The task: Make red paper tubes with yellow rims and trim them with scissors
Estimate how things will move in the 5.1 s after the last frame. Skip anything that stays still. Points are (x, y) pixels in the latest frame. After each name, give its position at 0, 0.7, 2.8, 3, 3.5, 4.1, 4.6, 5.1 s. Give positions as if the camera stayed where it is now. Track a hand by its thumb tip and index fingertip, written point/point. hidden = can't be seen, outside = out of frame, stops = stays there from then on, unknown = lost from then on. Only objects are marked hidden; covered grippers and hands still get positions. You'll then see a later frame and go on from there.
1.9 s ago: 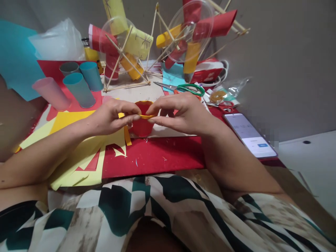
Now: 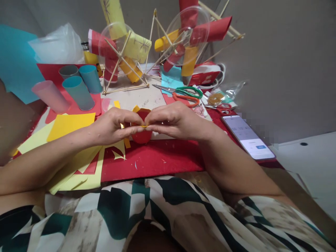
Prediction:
red paper tube with yellow rim: (142, 127) (145, 131) (144, 131) (147, 131) (146, 131) (147, 131) (147, 133) (147, 135)
left hand: (145, 130)/(142, 133) (143, 138)/(137, 141) (138, 116)/(136, 109) (143, 117)/(140, 114) (144, 116)/(140, 114) (142, 117)/(142, 117) (141, 121)/(145, 126) (142, 124)/(141, 131)
right hand: (146, 129)/(147, 131) (147, 123)/(149, 124) (148, 113)/(144, 114) (149, 115)/(146, 118) (150, 116)/(147, 120) (150, 116)/(143, 114) (147, 118)/(145, 120) (147, 120)/(147, 122)

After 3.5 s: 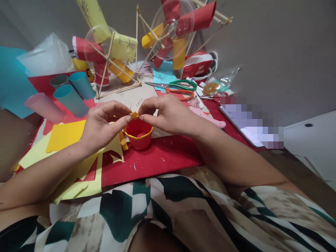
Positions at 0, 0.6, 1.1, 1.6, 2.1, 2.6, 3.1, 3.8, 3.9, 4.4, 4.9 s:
red paper tube with yellow rim: (139, 133) (141, 132) (141, 134) (141, 136) (158, 152) (205, 200) (151, 125) (143, 122) (143, 120) (141, 123) (143, 123)
left hand: (135, 118)/(131, 116) (133, 119)/(134, 119) (132, 123)/(138, 127) (134, 126)/(134, 133) (128, 117)/(131, 111) (152, 154)/(161, 144) (130, 124)/(124, 125) (139, 124)/(137, 121) (139, 123)/(138, 121) (143, 126)/(136, 128) (144, 131)/(142, 134)
right hand: (142, 117)/(139, 121) (142, 117)/(135, 116) (139, 119)/(138, 122) (140, 122)/(140, 123) (141, 124)/(147, 122) unknown

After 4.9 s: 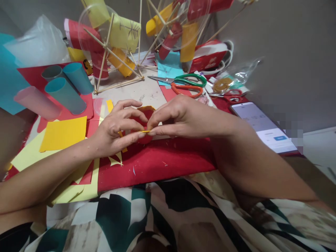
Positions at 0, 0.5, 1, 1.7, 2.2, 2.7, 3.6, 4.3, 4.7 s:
left hand: (144, 134)/(143, 136) (144, 135)/(144, 135) (145, 135)/(145, 135) (144, 134)/(144, 135) (144, 134)/(143, 135) (143, 132)/(140, 133) (140, 132)/(142, 135) (138, 135)/(137, 133) (140, 134)/(139, 136)
right hand: (149, 133)/(150, 137) (148, 108)/(145, 110) (149, 109)/(152, 114) (149, 105)/(147, 110) (148, 105)/(146, 111) (149, 128)/(149, 132) (146, 132)/(147, 138) (148, 131)/(149, 135) (147, 134)/(148, 136)

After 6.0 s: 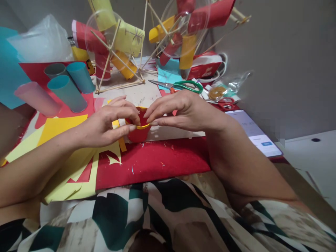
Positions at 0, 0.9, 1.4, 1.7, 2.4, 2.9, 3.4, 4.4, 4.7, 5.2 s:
red paper tube with yellow rim: (139, 125) (140, 139) (140, 155) (142, 150) (125, 105) (126, 106) (124, 114) (137, 120) (138, 121) (137, 126)
left hand: (138, 131)/(138, 129) (147, 141)/(137, 137) (138, 136)/(131, 136) (144, 134)/(136, 137) (117, 86)/(114, 98) (119, 87)/(115, 100) (132, 113)/(130, 119) (140, 125)/(140, 123) (141, 126)/(139, 127) (134, 104)/(130, 109)
right hand: (150, 126)/(147, 128) (149, 139)/(150, 139) (157, 139)/(150, 136) (149, 136)/(148, 133) (124, 133)/(144, 74) (127, 128)/(135, 86) (139, 121)/(135, 85) (146, 124)/(144, 125) (147, 123)/(144, 127) (151, 130)/(148, 131)

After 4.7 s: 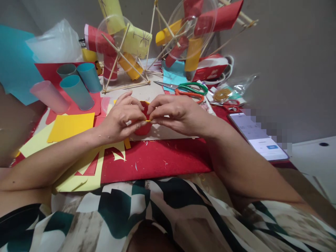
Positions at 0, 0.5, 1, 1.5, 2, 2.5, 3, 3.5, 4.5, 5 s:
red paper tube with yellow rim: (143, 119) (143, 124) (147, 129) (148, 129) (151, 90) (140, 101) (141, 99) (142, 106) (141, 108) (131, 101)
left hand: (146, 124)/(144, 125) (141, 102)/(136, 107) (140, 113)/(139, 121) (140, 115)/(139, 125) (116, 78)/(120, 83) (122, 85)/(133, 91) (131, 94)/(131, 78) (145, 119)/(143, 70) (149, 118)/(144, 73) (132, 90)/(126, 80)
right hand: (152, 121)/(149, 125) (156, 127)/(153, 128) (149, 115)/(151, 116) (152, 114)/(153, 120) (169, 79)/(169, 84) (155, 90)/(153, 90) (170, 70)/(152, 75) (151, 93)/(139, 97) (150, 95)/(132, 103) (155, 90)/(141, 97)

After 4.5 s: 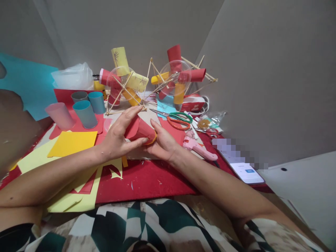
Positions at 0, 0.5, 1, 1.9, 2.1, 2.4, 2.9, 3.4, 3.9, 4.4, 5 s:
red paper tube with yellow rim: (141, 131) (133, 124) (133, 127) (140, 117) (136, 113) (137, 114) (137, 120) (137, 122) (145, 139) (144, 147) (144, 140)
left hand: (148, 140)/(145, 107) (136, 117)/(131, 108) (134, 114)/(133, 118) (137, 120)/(133, 107) (132, 113)/(131, 110) (133, 114)/(132, 111) (138, 121)/(132, 110) (140, 127)/(132, 104) (132, 111)/(134, 110) (147, 140)/(143, 141) (146, 146)/(144, 149)
right hand: (149, 121)/(134, 126) (153, 117)/(141, 121) (141, 127)/(137, 125) (151, 120)/(142, 127) (161, 108)/(155, 116) (161, 111)/(158, 114) (149, 120)/(148, 126) (143, 124)/(145, 138) (158, 121)/(158, 131) (149, 138)/(146, 137) (147, 144)/(146, 148)

